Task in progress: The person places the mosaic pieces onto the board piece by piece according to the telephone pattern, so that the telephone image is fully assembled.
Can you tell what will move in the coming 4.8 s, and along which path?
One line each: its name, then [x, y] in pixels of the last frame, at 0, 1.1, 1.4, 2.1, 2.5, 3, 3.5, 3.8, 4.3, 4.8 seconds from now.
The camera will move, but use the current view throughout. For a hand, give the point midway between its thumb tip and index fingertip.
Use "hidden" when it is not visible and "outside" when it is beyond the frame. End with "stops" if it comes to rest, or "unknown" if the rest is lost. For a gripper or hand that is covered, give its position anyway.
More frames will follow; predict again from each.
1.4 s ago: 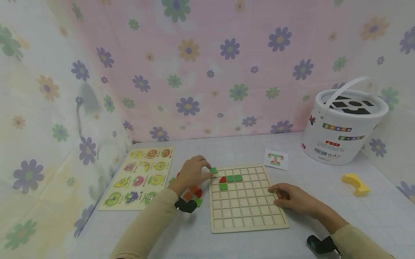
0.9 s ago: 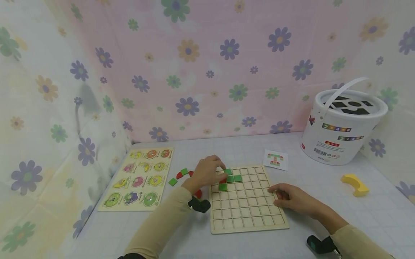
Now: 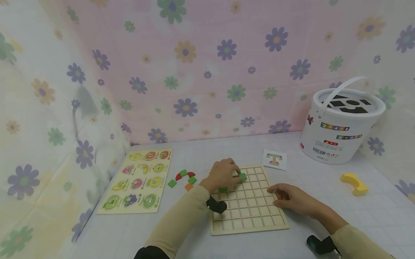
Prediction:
left hand: [246, 178] [248, 179] [249, 179] [250, 178] [237, 176] [195, 177] [178, 180] [182, 180] stops

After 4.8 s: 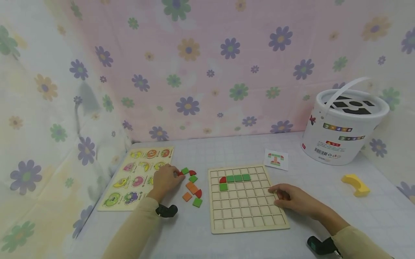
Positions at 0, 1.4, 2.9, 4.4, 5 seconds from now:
red quarter-circle tile: [180, 173] [249, 169] [255, 175] stops
left hand: [185, 176] [254, 172] [260, 175] [236, 175] [178, 183]

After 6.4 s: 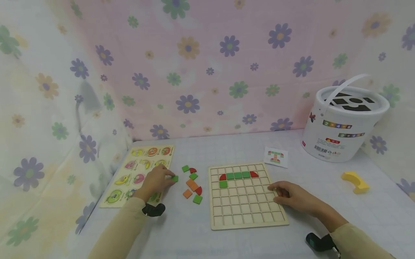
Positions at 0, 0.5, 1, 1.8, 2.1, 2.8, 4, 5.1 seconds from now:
green square tile: [174, 178] [175, 176] [175, 175] [182, 184] [182, 184] [181, 180] [258, 180] [258, 181]
left hand: [178, 181] [179, 180] [178, 179] [182, 176] [183, 183] [185, 181] [260, 182] [261, 182]

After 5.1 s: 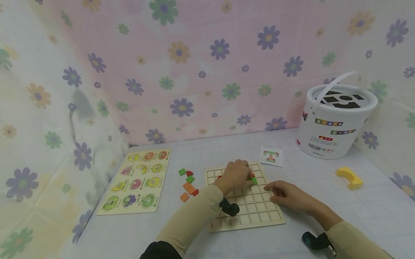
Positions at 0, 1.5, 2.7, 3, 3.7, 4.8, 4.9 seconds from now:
orange square tile: [187, 186] [187, 185] [184, 184] [184, 184] [182, 182] [221, 178] [226, 179]
left hand: [256, 182] [190, 187] [186, 187] [186, 186] [186, 184] [226, 180] [230, 182]

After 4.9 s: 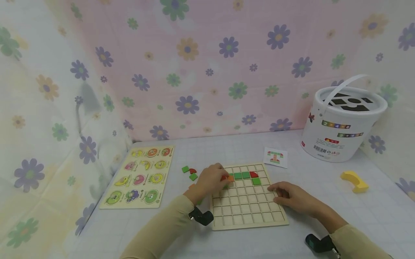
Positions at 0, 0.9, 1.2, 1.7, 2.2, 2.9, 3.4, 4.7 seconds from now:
orange square tile: [230, 178] [240, 183] stops
left hand: [234, 181] [243, 185] [243, 185] [243, 185] [243, 184] [212, 174] [189, 185] [189, 196]

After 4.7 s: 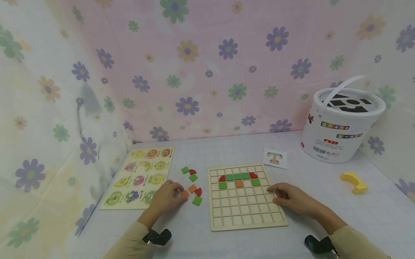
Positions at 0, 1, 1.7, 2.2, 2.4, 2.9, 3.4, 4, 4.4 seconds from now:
orange square tile: [185, 194] [184, 192] [210, 187] [235, 188] [239, 189] stops
left hand: [189, 197] [188, 195] [215, 188] [240, 191] [244, 192] [246, 193] [245, 193] [245, 193] [239, 190]

